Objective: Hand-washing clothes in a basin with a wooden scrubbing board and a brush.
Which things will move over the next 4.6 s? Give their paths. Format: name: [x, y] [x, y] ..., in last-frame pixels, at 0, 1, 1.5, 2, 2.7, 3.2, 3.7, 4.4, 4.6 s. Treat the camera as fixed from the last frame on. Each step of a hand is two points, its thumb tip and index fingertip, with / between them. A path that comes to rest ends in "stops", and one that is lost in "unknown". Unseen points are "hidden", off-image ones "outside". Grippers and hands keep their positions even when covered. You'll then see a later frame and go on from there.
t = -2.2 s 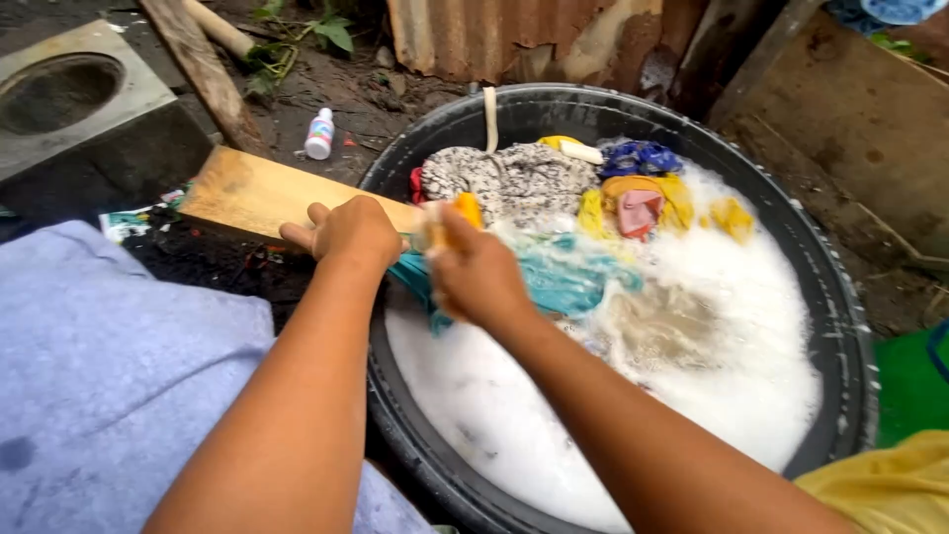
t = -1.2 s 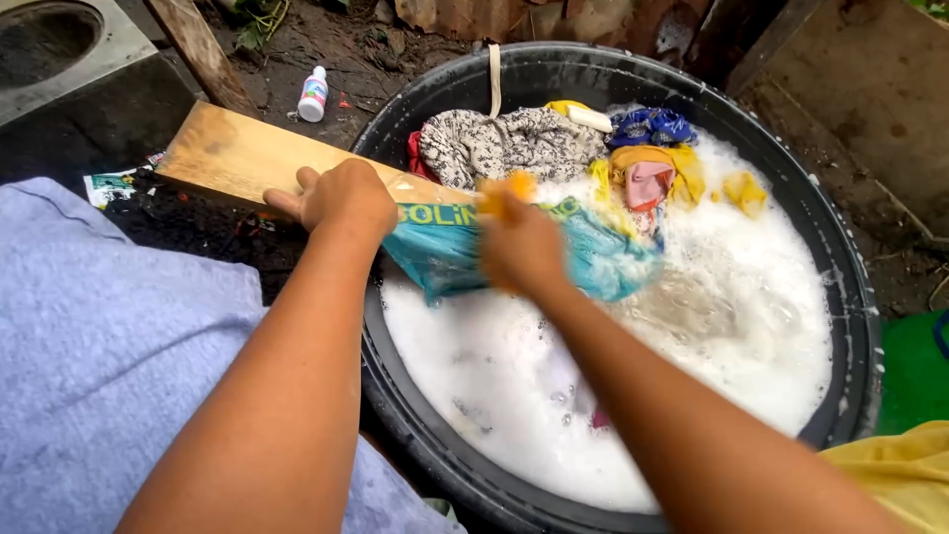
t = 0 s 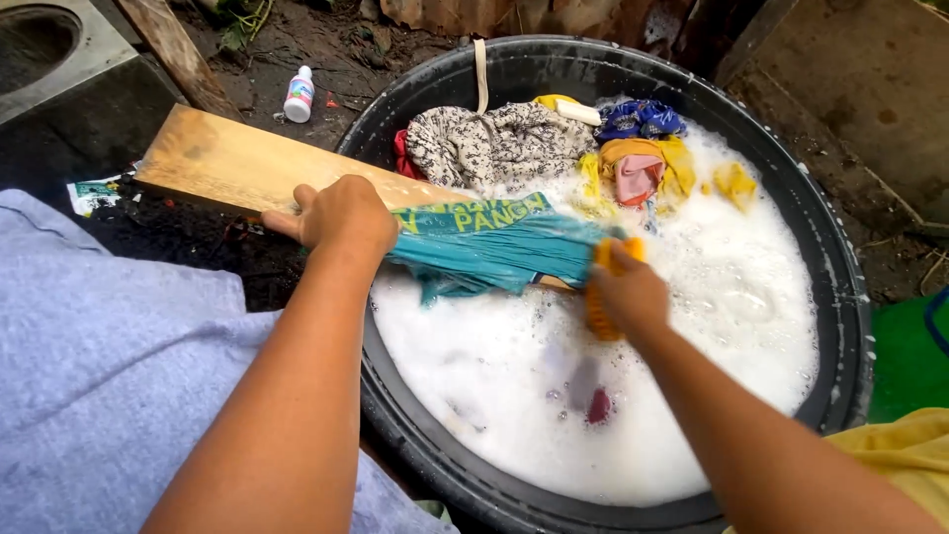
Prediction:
teal printed underwear: [489, 248] [665, 95] [632, 77] [547, 199] [549, 228] [576, 143] [553, 252] [524, 248] [533, 222]
orange scrub brush: [605, 285] [662, 273] [622, 222] [688, 219] [663, 257] [735, 135] [775, 302] [597, 286] [529, 283]
wooden scrubbing board: [348, 185] [477, 234] [477, 234] [477, 234] [424, 262] [416, 265] [416, 265] [379, 248] [383, 245]
left hand: [375, 227]/[365, 212] outside outside [494, 190]/[485, 172] [522, 263]/[496, 237] [527, 35]/[513, 65] [520, 284]/[505, 291] [481, 259]/[476, 270] [479, 242]/[482, 259]
right hand: [594, 267]/[612, 244] [692, 206]/[650, 224] [679, 123]/[607, 196] [630, 233]/[649, 260] [598, 288]/[619, 293] [673, 155]/[670, 190] [725, 305]/[751, 276] [585, 253]/[606, 236] [513, 272]/[522, 236]

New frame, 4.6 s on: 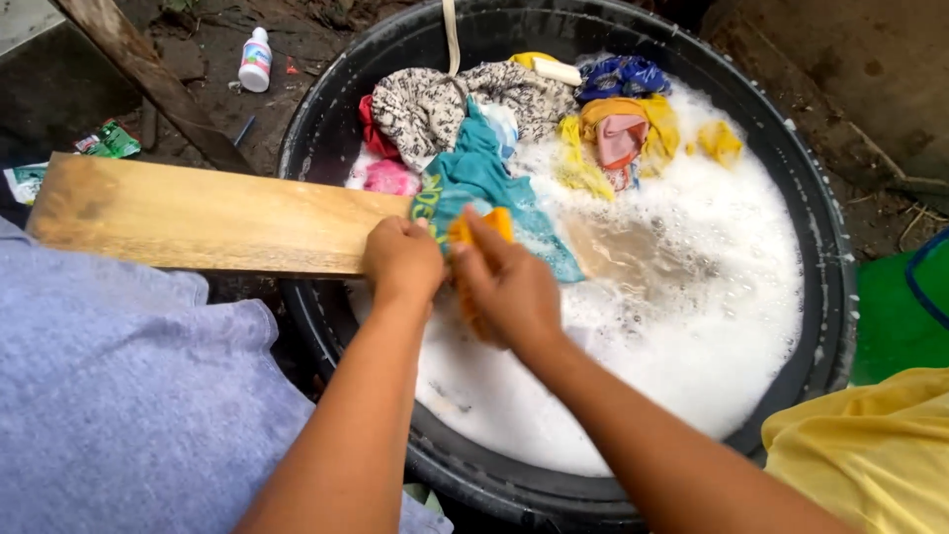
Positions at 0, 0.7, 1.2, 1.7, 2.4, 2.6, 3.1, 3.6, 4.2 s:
teal printed underwear: [482, 193] [487, 218] [483, 225] [479, 228] [499, 229] [471, 235] [488, 240] [520, 228] [477, 249]
orange scrub brush: [477, 260] [557, 271] [592, 265] [584, 237] [626, 235] [655, 275] [631, 256] [445, 247] [559, 270]
wooden scrubbing board: [304, 230] [302, 228] [282, 232] [277, 234] [275, 246] [256, 249] [266, 243] [255, 233] [250, 230]
left hand: [424, 217]/[430, 235] [464, 237]/[454, 253] [430, 237]/[418, 252] [420, 241]/[411, 253] [462, 262]/[432, 257] [396, 249]/[385, 254] [409, 245]/[400, 247] [412, 226]/[397, 233] [387, 226]/[372, 224]
right hand: [459, 249]/[468, 209] [542, 241]/[559, 210] [572, 234]/[589, 213] [564, 206]/[581, 189] [570, 244]/[588, 236] [585, 289]/[619, 276] [576, 278]/[594, 277] [440, 241]/[456, 186] [541, 242]/[554, 214]

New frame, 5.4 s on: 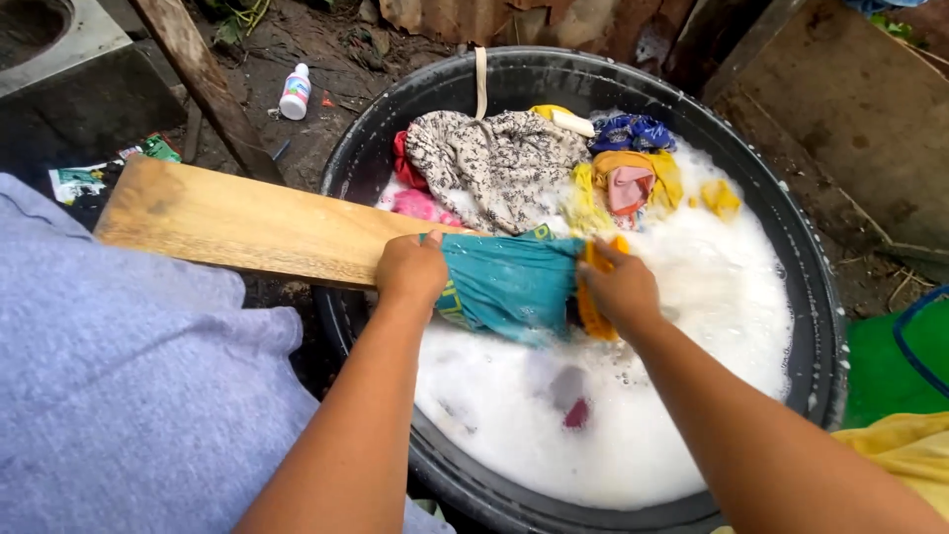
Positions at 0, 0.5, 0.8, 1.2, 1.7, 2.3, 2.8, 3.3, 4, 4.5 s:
teal printed underwear: [507, 282] [532, 286] [611, 234] [595, 165] [548, 311] [544, 310] [523, 307] [589, 330] [529, 320] [514, 317]
orange scrub brush: [596, 289] [633, 308] [662, 215] [832, 112] [705, 331] [699, 348] [576, 300] [467, 267] [593, 298] [567, 299]
wooden scrubbing board: [341, 240] [367, 251] [367, 251] [367, 251] [367, 251] [367, 251] [346, 247] [325, 243] [309, 242] [316, 243]
left hand: [437, 234]/[438, 261] [467, 234]/[474, 248] [597, 166]/[582, 166] [487, 147]/[447, 105] [469, 265]/[476, 258] [468, 284]/[438, 239] [434, 297]/[419, 272] [434, 292]/[410, 249] [429, 302]/[401, 263] [429, 302]/[401, 264]
right hand: [575, 267]/[595, 241] [607, 292]/[614, 262] [605, 269]/[633, 236] [792, 161]/[776, 137] [662, 329]/[659, 311] [661, 334]/[676, 308] [564, 275]/[577, 243] [466, 281]/[484, 244] [577, 266]/[594, 251] [550, 263]/[571, 249]

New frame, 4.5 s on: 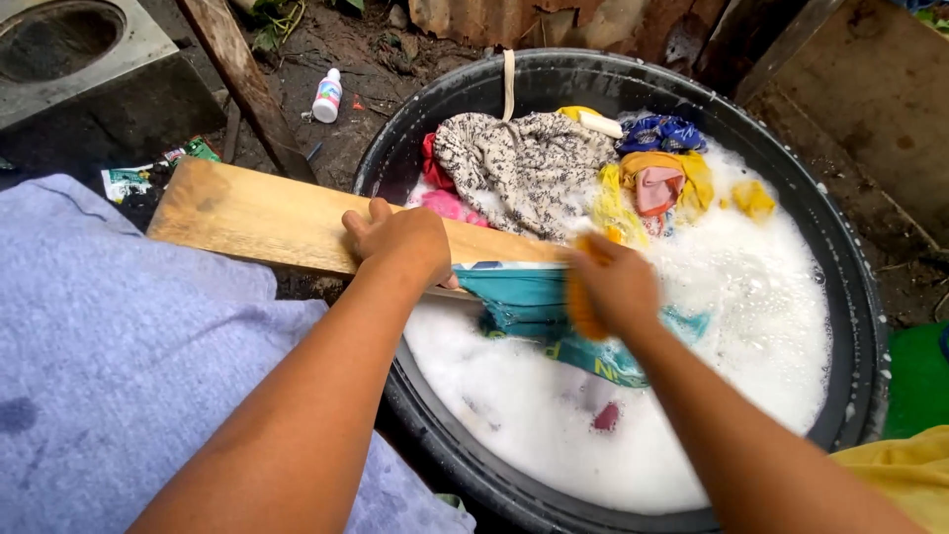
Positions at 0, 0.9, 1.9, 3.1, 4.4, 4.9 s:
teal printed underwear: [534, 307] [524, 269] [492, 269] [571, 272] [504, 267] [539, 261]
orange scrub brush: [587, 289] [608, 141] [579, 273] [490, 214] [575, 283] [607, 317]
wooden scrubbing board: [341, 234] [374, 240] stops
left hand: [450, 291]/[422, 255] [428, 210]/[406, 196] [365, 251]/[350, 228] [409, 171]/[398, 170] [335, 234]/[337, 217] [422, 157]/[415, 167]
right hand: [570, 254]/[592, 240] [567, 190]/[581, 180] [561, 272]/[573, 258] [470, 228]/[490, 179] [555, 281]/[561, 265] [597, 295]/[616, 277]

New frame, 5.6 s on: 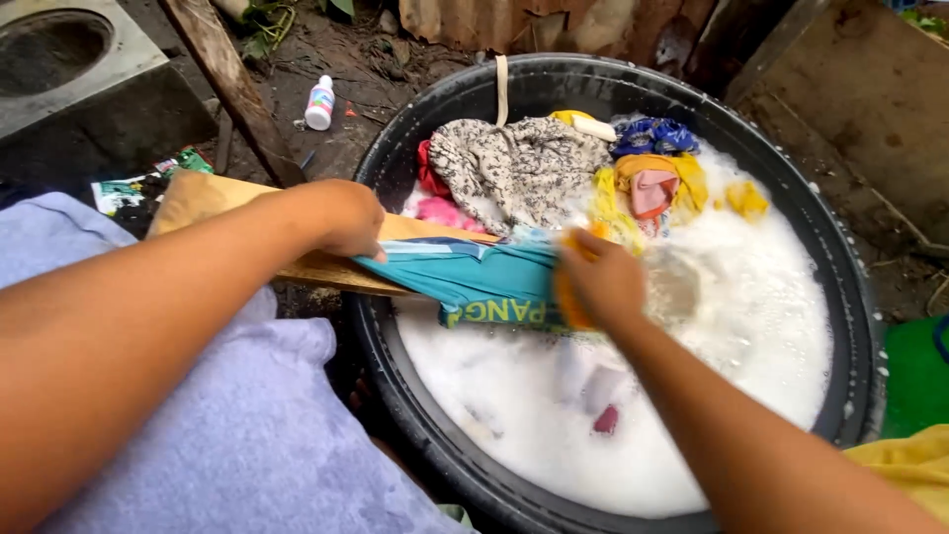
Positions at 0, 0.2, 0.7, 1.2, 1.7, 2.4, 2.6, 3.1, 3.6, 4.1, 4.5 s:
teal printed underwear: [482, 279] [554, 285] [570, 287] [542, 283] [530, 282] [527, 281] [517, 272] [525, 279] [519, 288] [500, 293] [501, 286]
orange scrub brush: [571, 279] [447, 226] [481, 236] [697, 291] [653, 311] [637, 320] [638, 318] [639, 319] [610, 297] [582, 284] [612, 266]
left hand: [381, 262]/[361, 242] [383, 263]/[366, 243] [396, 265]/[385, 247] [486, 262]/[486, 222] [494, 226]/[483, 221] [493, 235]/[480, 222] [507, 198]/[491, 219] [514, 239]/[491, 221] [481, 296]/[468, 271] [462, 289]/[444, 258] [440, 280]/[420, 246]
right hand: [560, 247]/[577, 233] [435, 248]/[436, 218] [471, 255]/[479, 230] [726, 260]/[715, 254] [668, 277]/[673, 263] [630, 289]/[644, 268] [631, 289]/[645, 269] [630, 289]/[646, 268] [596, 267]/[616, 246] [567, 263]/[585, 241] [592, 242]/[613, 228]

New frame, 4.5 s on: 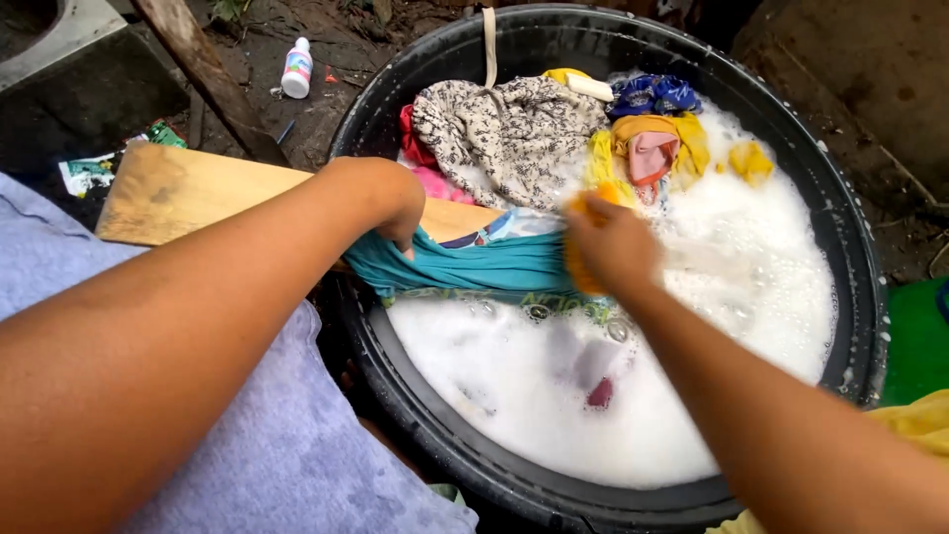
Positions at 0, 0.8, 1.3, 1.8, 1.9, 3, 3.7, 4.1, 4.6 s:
teal printed underwear: [474, 264] [478, 267] [435, 265] [528, 262] [417, 260] [527, 217] [510, 215] [491, 132] [493, 229]
orange scrub brush: [589, 237] [657, 249] [480, 207] [426, 198] [447, 211] [433, 228] [683, 220] [708, 125] [721, 276]
left hand: [408, 262]/[386, 226] [415, 239]/[401, 219] [380, 225]/[383, 207] [357, 215]/[357, 194] [373, 220]/[353, 196] [405, 189]/[376, 169] [445, 256]/[448, 221] [369, 75]/[372, 65] [394, 253]/[379, 228]
right hand: [567, 213]/[589, 197] [610, 281]/[631, 285] [453, 235]/[464, 191] [439, 213]/[449, 196] [466, 220]/[474, 212] [427, 218]/[441, 172] [609, 217]/[627, 218] [667, 107]/[671, 122] [675, 289]/[676, 268]

